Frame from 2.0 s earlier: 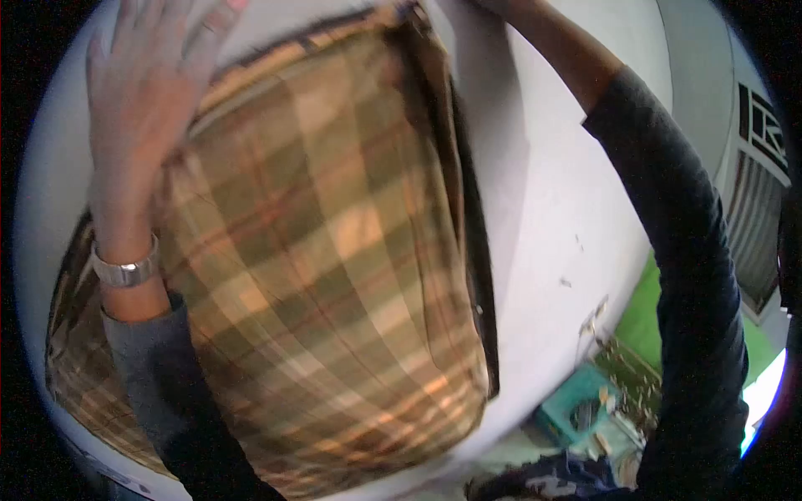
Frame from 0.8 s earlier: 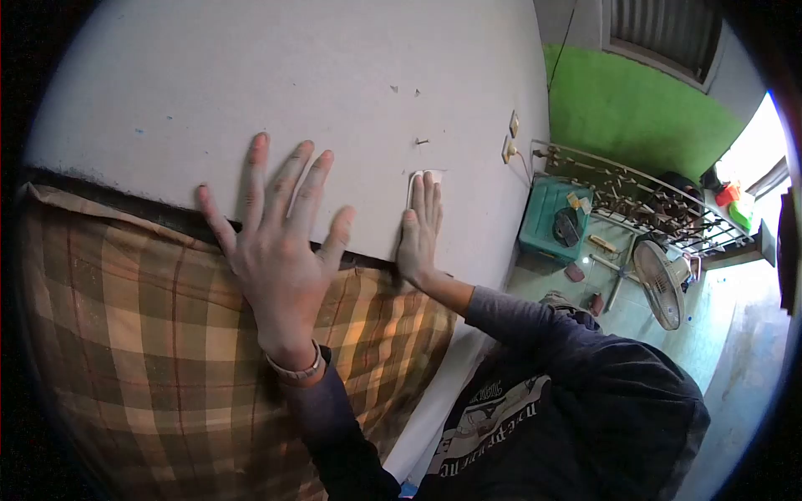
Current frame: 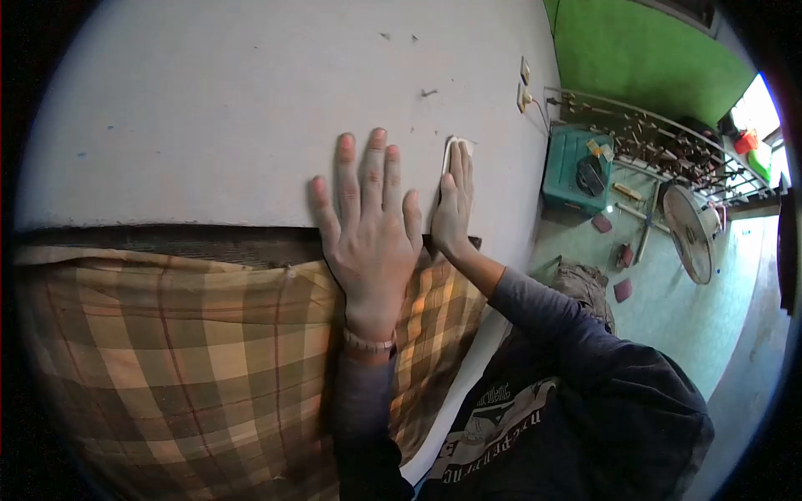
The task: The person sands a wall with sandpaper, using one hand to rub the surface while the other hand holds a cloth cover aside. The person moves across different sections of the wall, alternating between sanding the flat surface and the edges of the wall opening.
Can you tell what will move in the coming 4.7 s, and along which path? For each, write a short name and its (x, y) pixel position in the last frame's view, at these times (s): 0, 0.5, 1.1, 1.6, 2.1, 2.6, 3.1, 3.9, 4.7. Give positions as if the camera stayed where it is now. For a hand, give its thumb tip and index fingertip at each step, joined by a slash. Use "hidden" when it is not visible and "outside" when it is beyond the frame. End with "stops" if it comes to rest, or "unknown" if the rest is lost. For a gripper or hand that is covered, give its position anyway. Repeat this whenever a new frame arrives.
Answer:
white sandpaper sheet: (456, 160) (434, 177) (480, 196) (446, 172) (478, 139) (462, 93) (451, 99) (463, 59) (437, 28)
left hand: (412, 187)/(387, 148) (424, 187)/(424, 175) (436, 200)/(441, 189) (454, 206)/(461, 192) (414, 180)/(415, 172) (411, 159)/(410, 157) (406, 163)/(407, 160) (402, 166)/(402, 169) (405, 174)/(405, 174)
right hand: (444, 172)/(449, 139) (409, 213)/(420, 173) (467, 207)/(476, 182) (429, 214)/(438, 174) (464, 145)/(475, 122) (425, 107)/(437, 71) (416, 135)/(431, 85) (431, 89)/(450, 50) (456, 124)/(421, 42)

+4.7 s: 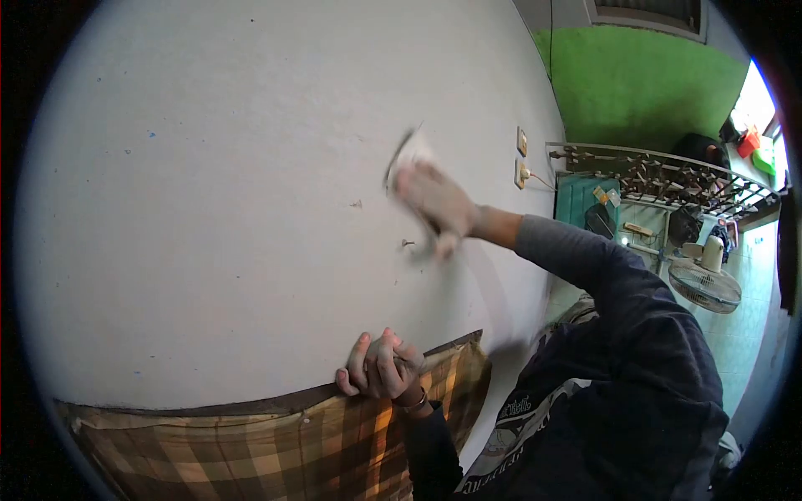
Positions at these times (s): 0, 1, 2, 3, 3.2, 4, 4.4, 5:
white sandpaper sheet: (412, 159) (420, 106) (291, 182) (301, 282) (306, 198) (325, 159) (344, 273) (316, 330)
left hand: (388, 335)/(389, 330) (385, 327)/(379, 317) (391, 337)/(365, 338) (400, 371)/(348, 371) (396, 367)/(344, 361) (400, 376)/(364, 372) (446, 354)/(416, 348) (416, 464)/(359, 473)
right hand: (438, 262)/(398, 181) (414, 129)/(406, 88) (281, 224)/(267, 129) (339, 335)/(272, 303) (294, 236)/(291, 149) (289, 199)/(304, 114) (334, 324)/(307, 264) (313, 390)/(282, 331)

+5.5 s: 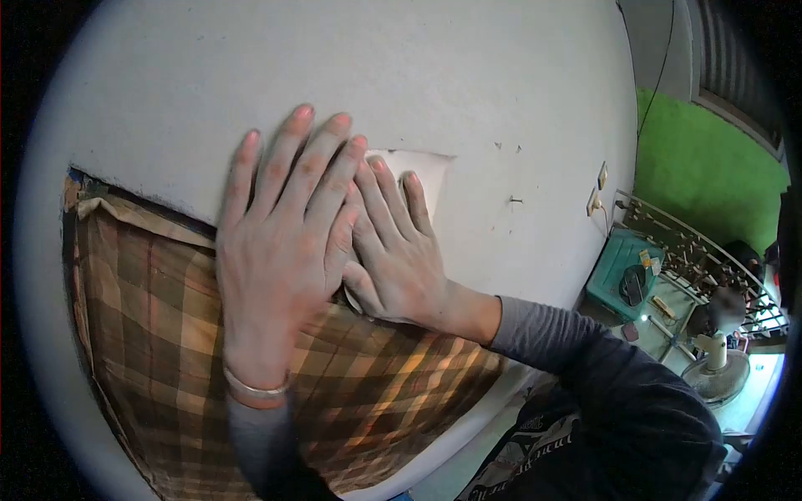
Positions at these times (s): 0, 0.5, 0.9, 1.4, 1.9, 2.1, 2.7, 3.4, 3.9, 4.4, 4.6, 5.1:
white sandpaper sheet: (406, 200) (323, 186) (371, 116) (284, 169) (293, 82) (273, 112) (237, 144) (461, 80) (442, 206) (491, 149) (442, 168) (495, 1)
left hand: (352, 202)/(353, 144) (199, 89)/(215, 18) (216, 94)/(236, 24) (241, 99)/(222, 28) (247, 97)/(214, 29) (253, 99)/(214, 28) (224, 176)/(198, 49) (318, 155)/(331, 60) (383, 199)/(395, 108) (392, 208)/(404, 136) (395, 204)/(404, 132) (392, 187)/(391, 125)
right hand: (344, 269)/(351, 184) (324, 268)/(282, 201) (348, 253)/(293, 196) (311, 270)/(243, 223) (255, 169)/(223, 80) (293, 249)/(222, 201) (300, 256)/(227, 253) (427, 122)/(435, 49) (428, 271)/(412, 209) (454, 193)/(464, 133) (448, 204)/(424, 142) (469, 10)/outside

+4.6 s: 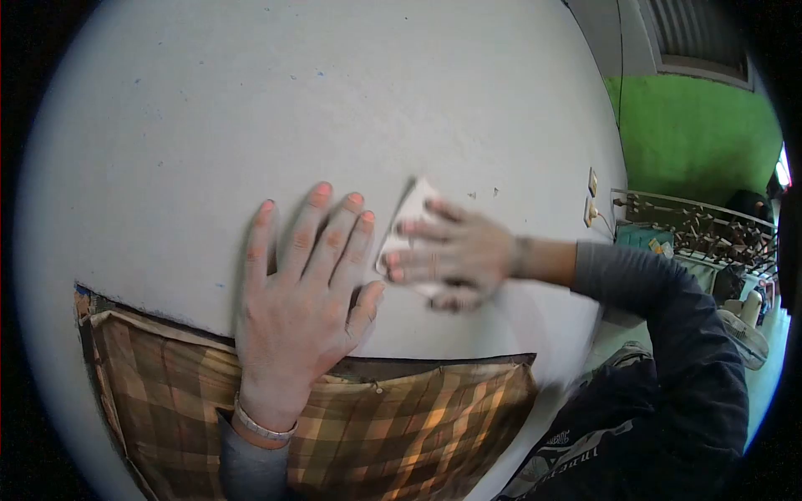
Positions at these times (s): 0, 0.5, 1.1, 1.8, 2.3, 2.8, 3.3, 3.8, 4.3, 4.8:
white sandpaper sheet: (415, 235) (429, 47) (393, 41) (348, 50) (440, 5) (439, 62) (479, 51) (307, 158) (165, 162) (192, 325)
left hand: (371, 285)/(364, 216) (364, 272)/(349, 213) (359, 270)/(346, 221) (346, 263)/(308, 180) (245, 146)/(213, 60) unknown
right hand: (429, 268)/(392, 215) (405, 65)/(411, 21) (382, 99)/(356, 36) (359, 136)/(315, 73) (397, 10)/outside (430, 81)/(438, 30) (423, 65)/(445, 26) (301, 229)/(270, 146) (165, 222)/(138, 153) (252, 368)/(177, 329)

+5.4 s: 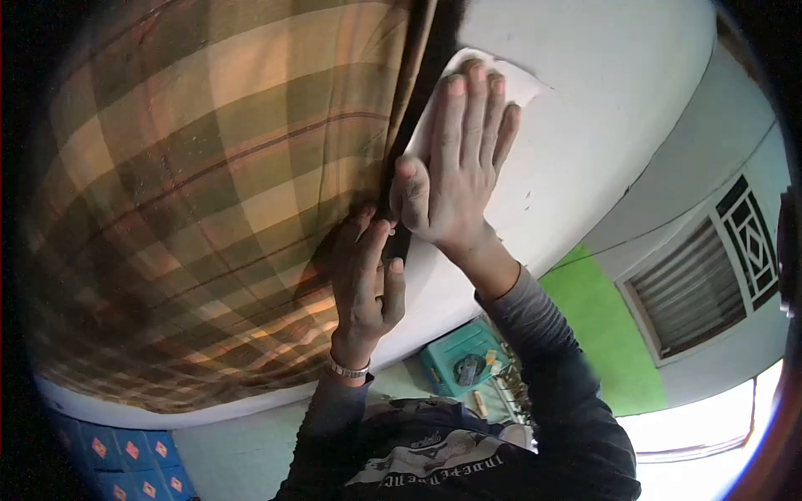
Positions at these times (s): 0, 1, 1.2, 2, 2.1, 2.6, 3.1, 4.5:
white sandpaper sheet: (471, 106) (455, 245) (465, 260) (472, 268) (447, 262) (460, 276) (441, 280) (435, 310)
left hand: (394, 255)/(386, 213) (461, 212)/(499, 200) (453, 218)/(496, 209) (452, 227)/(493, 210) stops
right hand: (399, 158)/(455, 71) (418, 259)/(447, 234) (428, 254)/(459, 237) (450, 257)/(477, 258) (435, 261)/(465, 259) (443, 270)/(462, 264) (427, 281)/(452, 274) (434, 300)/(436, 302)

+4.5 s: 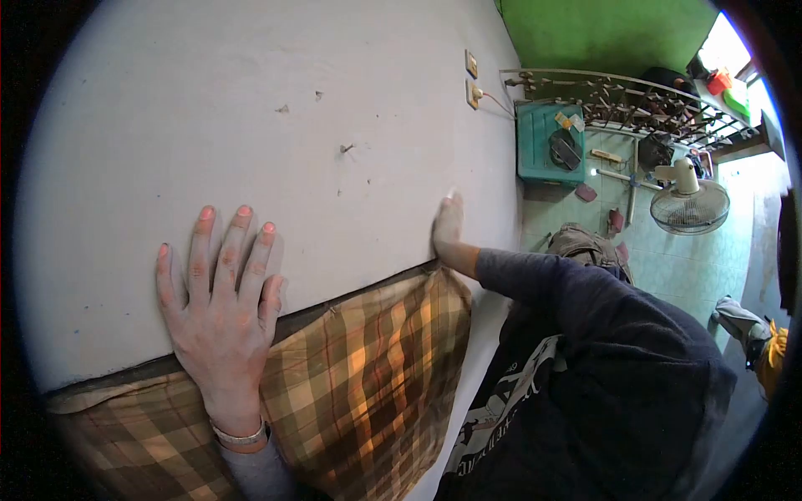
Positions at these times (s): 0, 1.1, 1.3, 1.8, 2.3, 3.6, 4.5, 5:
white sandpaper sheet: (450, 200) (438, 166) (408, 168) (436, 174) (404, 181) (449, 194) (366, 177) (422, 159)
left hand: (273, 275)/(264, 222) (275, 274)/(265, 223) (273, 275)/(265, 226) (274, 275)/(263, 222) (351, 267)/(357, 208) (410, 210)/(412, 173) (357, 228)/(341, 195) (372, 251)/(356, 215)
right hand: (436, 200)/(445, 192) (424, 173)/(437, 152) (405, 191)/(407, 153) (426, 196)/(432, 168) (398, 204)/(406, 168) (424, 212)/(427, 181) (374, 214)/(367, 172) (382, 197)/(382, 161)

